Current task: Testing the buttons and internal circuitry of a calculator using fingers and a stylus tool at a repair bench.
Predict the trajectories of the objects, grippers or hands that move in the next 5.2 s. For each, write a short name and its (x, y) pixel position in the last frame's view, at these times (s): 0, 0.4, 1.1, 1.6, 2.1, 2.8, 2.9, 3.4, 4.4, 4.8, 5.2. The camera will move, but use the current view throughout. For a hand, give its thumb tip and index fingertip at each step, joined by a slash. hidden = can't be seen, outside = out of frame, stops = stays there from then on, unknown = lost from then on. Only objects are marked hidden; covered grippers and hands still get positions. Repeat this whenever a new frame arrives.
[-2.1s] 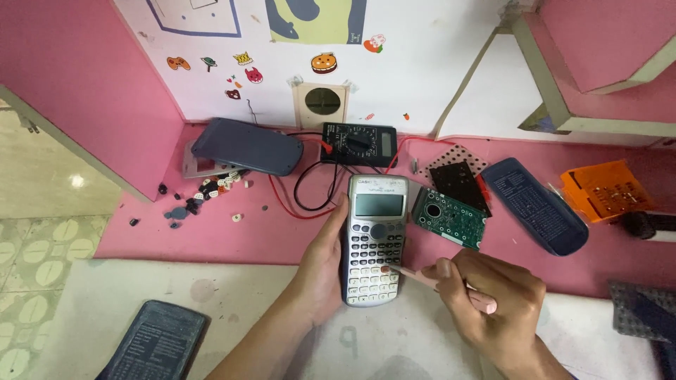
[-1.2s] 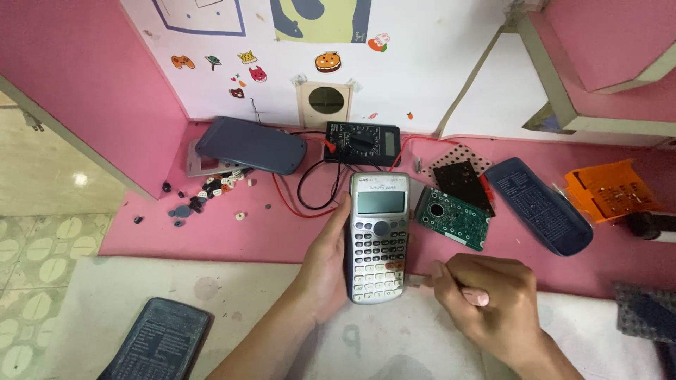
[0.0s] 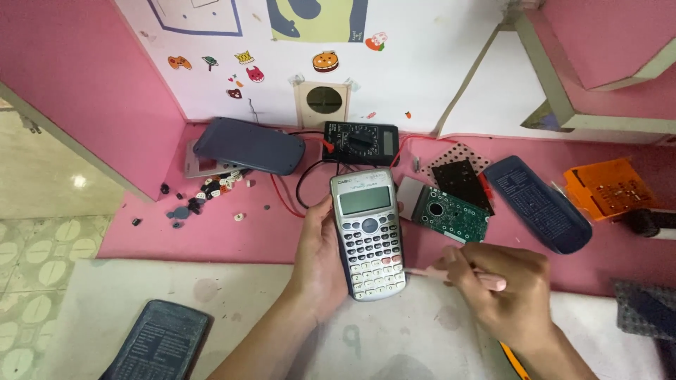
pink pen-like stylus tool: (454, 277) (456, 275) (462, 266) (452, 271) (456, 272) (454, 274) (453, 269) (463, 266) (456, 266) (454, 262) (452, 254)
right hand: (453, 252)/(451, 271) (455, 250)/(448, 270) (459, 244)/(445, 251) (452, 249)/(444, 265) (451, 252)/(445, 258) (450, 254)/(448, 264) (454, 250)/(462, 274) (459, 249)/(450, 256) (453, 248)/(448, 259) (454, 246)/(454, 260) (445, 254)/(447, 242)

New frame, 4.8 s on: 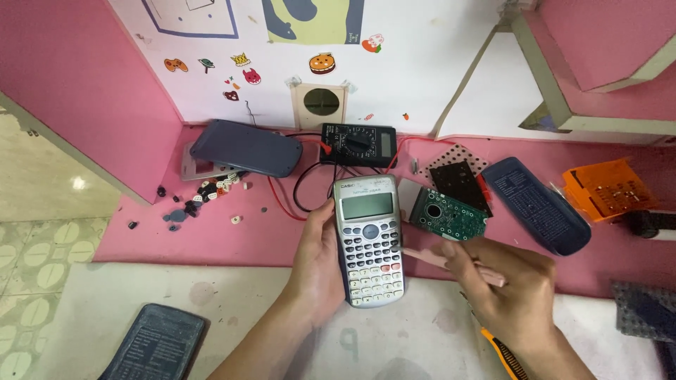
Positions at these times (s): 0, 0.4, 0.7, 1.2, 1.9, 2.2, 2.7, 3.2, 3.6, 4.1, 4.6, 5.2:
pink pen-like stylus tool: (450, 264) (448, 256) (458, 253) (449, 247) (452, 241) (451, 258) (449, 265) (452, 261) (454, 268) (449, 282) (446, 286) (441, 279)
right hand: (450, 249)/(449, 262) (441, 257)/(442, 244) (459, 244)/(460, 240) (455, 244)/(452, 236) (450, 243)/(448, 228) (438, 253)/(436, 245) (437, 259)/(434, 252) (441, 257)/(436, 250) (438, 264)/(433, 258) (433, 284)/(427, 276) (425, 292)/(429, 282) (421, 286)/(425, 273)

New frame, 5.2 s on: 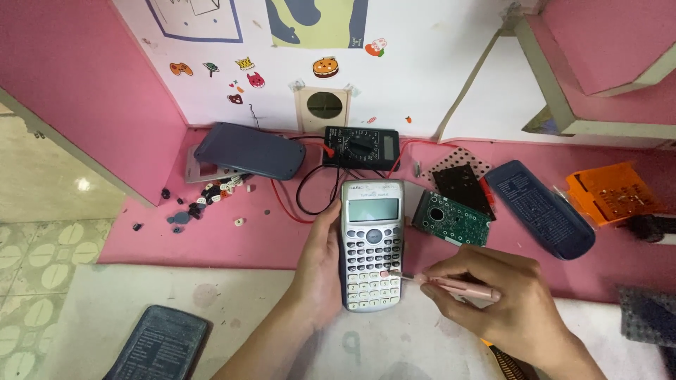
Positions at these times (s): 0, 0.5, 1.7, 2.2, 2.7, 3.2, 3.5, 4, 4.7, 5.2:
pink pen-like stylus tool: (444, 283) (443, 305) (447, 285) (443, 302) (441, 311) (442, 305) (443, 293) (443, 301) stops
right hand: (424, 289)/(428, 277) (420, 313)/(424, 310) (425, 295)/(426, 284) (421, 305)/(423, 305) (421, 313)/(423, 313) (421, 307)/(421, 305) (424, 300)/(425, 294) (425, 309)/(422, 307) (419, 314)/(422, 315) (421, 310)/(421, 307)

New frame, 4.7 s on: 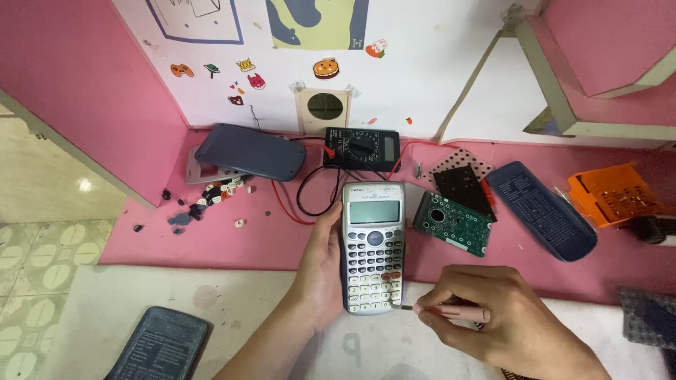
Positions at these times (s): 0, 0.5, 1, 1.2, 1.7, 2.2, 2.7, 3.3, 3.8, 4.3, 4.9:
pink pen-like stylus tool: (443, 311) (444, 306) (448, 288) (450, 283) (447, 300) (445, 307) (449, 290) (456, 291) (458, 290) (457, 286) (465, 282)
right hand: (421, 317)/(425, 318) (423, 313)/(423, 310) (431, 293)/(431, 282) (430, 285)/(431, 275) (428, 304)/(428, 299) (426, 313)/(422, 307) (431, 296)/(431, 284) (438, 296)/(438, 287) (439, 295)/(438, 286) (433, 291)/(434, 278) (443, 288)/(445, 273)

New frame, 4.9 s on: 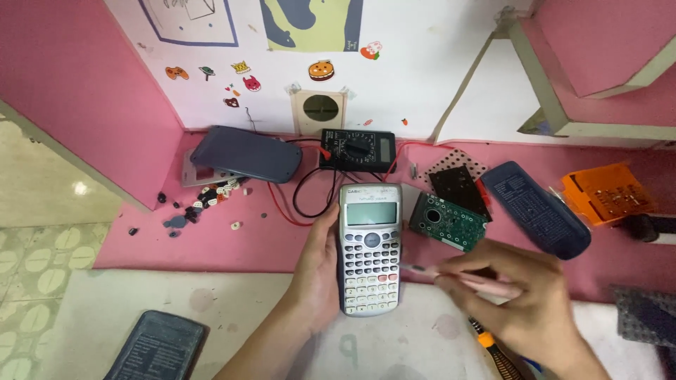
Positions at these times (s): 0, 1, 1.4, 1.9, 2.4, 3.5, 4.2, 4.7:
pink pen-like stylus tool: (459, 279) (432, 278) (436, 278) (441, 259) (436, 264) (433, 267) (444, 255) (439, 267)
left hand: (334, 207)/(373, 216) (335, 207)/(378, 212) (332, 207)/(374, 215) (330, 208)/(373, 216) (333, 207)/(376, 216) (332, 208)/(376, 217) (360, 222)/(384, 222) (346, 212)/(375, 210)
right hand: (438, 286)/(439, 270) (404, 296)/(400, 267) (415, 285)/(404, 259) (429, 269)/(415, 239) (425, 272)/(417, 247) (418, 277)/(409, 254) (433, 262)/(430, 235) (425, 271)/(417, 250)

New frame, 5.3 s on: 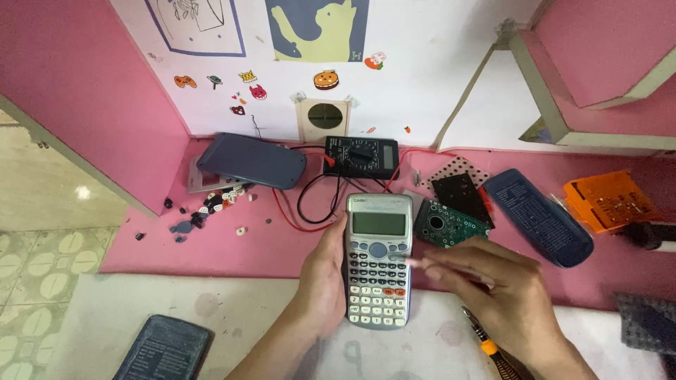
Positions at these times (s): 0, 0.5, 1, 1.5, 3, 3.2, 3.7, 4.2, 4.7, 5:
right hand: (426, 282)/(418, 264) (427, 277)/(422, 259) (436, 280)/(426, 266) (432, 281)/(425, 264) (435, 278)/(431, 262) (435, 279)/(431, 260) (432, 280)/(429, 264) (431, 275)/(427, 258) stops

